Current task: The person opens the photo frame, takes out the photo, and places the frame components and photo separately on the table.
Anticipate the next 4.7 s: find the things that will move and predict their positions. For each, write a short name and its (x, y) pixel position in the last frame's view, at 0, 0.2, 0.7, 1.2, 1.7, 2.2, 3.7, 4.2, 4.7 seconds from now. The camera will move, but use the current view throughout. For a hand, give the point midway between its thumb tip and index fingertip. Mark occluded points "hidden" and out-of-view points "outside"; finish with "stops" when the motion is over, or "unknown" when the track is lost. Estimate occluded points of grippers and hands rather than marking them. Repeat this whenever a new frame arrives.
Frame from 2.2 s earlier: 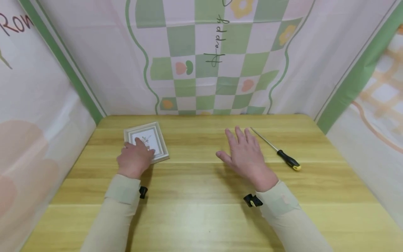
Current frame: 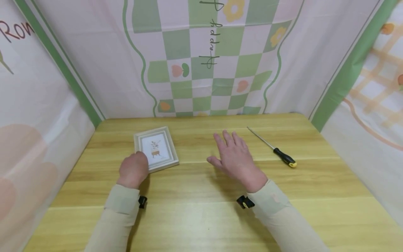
white photo frame: (156, 149) (159, 150) (165, 152) (173, 154) (180, 156) (187, 159) (196, 163) stops
left hand: (149, 163) (151, 164) (158, 165) (165, 167) (172, 170) (177, 171) (186, 174) stops
right hand: (220, 146) (219, 147) (217, 148) (217, 150) (218, 153) (220, 159) (222, 175) (223, 174) (224, 163)

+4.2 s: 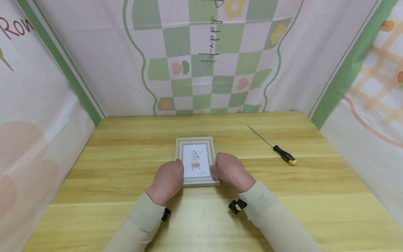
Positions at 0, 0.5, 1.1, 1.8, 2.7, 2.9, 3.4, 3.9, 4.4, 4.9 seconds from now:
white photo frame: (196, 161) (196, 159) (196, 158) (195, 156) (192, 157) (192, 157) (191, 156) (191, 155) stops
left hand: (187, 172) (186, 171) (186, 169) (216, 174) (210, 171) (210, 170) (207, 169) (206, 165) (208, 163) (207, 159)
right hand: (223, 172) (224, 160) (223, 155) (221, 154) (217, 156) (217, 156) (218, 153) stops

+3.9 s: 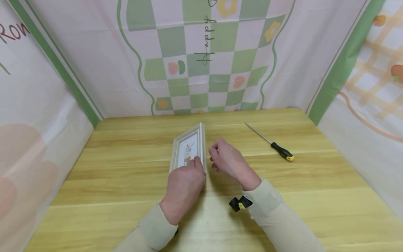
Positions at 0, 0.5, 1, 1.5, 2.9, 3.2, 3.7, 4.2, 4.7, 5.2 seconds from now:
white photo frame: (189, 153) (189, 152) (188, 150) (187, 149) (186, 150) (189, 151) (192, 155) (192, 158) (192, 161) (192, 163)
left hand: (204, 163) (205, 161) (204, 157) (203, 154) (194, 152) (190, 152) (185, 158) (188, 167) (188, 174) (189, 178)
right hand: (220, 151) (219, 153) (218, 153) (217, 155) (214, 160) (213, 161) (216, 164) (221, 164) (223, 167) (224, 169)

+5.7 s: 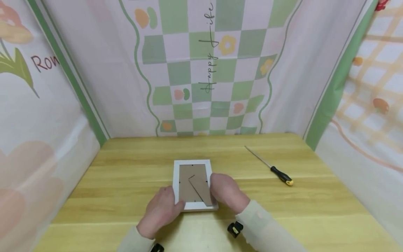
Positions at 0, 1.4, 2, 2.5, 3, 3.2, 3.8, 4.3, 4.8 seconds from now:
white photo frame: (193, 184) (195, 184) (200, 186) (203, 187) stops
left hand: (187, 198) (195, 199) (199, 194) (202, 196) stops
right hand: (223, 190) (224, 189) (229, 193) (233, 194) (234, 193) (234, 189) (260, 166) (275, 167) (281, 175)

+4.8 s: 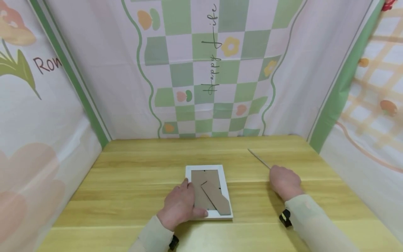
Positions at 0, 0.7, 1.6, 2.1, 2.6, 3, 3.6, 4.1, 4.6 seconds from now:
screwdriver with black and yellow handle: (274, 171) (272, 172) (253, 169) (245, 178) (239, 187) (238, 188) (235, 190) (235, 187) (237, 182)
right hand: (285, 178) (282, 176) (263, 168) (249, 178) (242, 186) (241, 188) (238, 190) (239, 187) (241, 182)

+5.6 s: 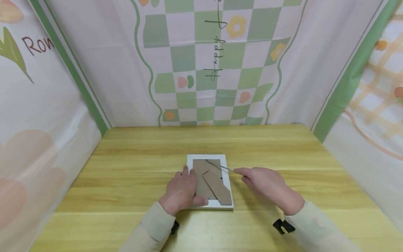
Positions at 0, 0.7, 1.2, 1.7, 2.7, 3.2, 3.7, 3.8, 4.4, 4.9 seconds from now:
screwdriver with black and yellow handle: (241, 174) (242, 171) (244, 166) (244, 168) (244, 167) (245, 164) (245, 163) (245, 164) stops
right hand: (247, 174) (248, 171) (249, 167) (248, 168) (249, 168) (249, 166) (248, 164) (248, 165) (249, 169) (250, 169)

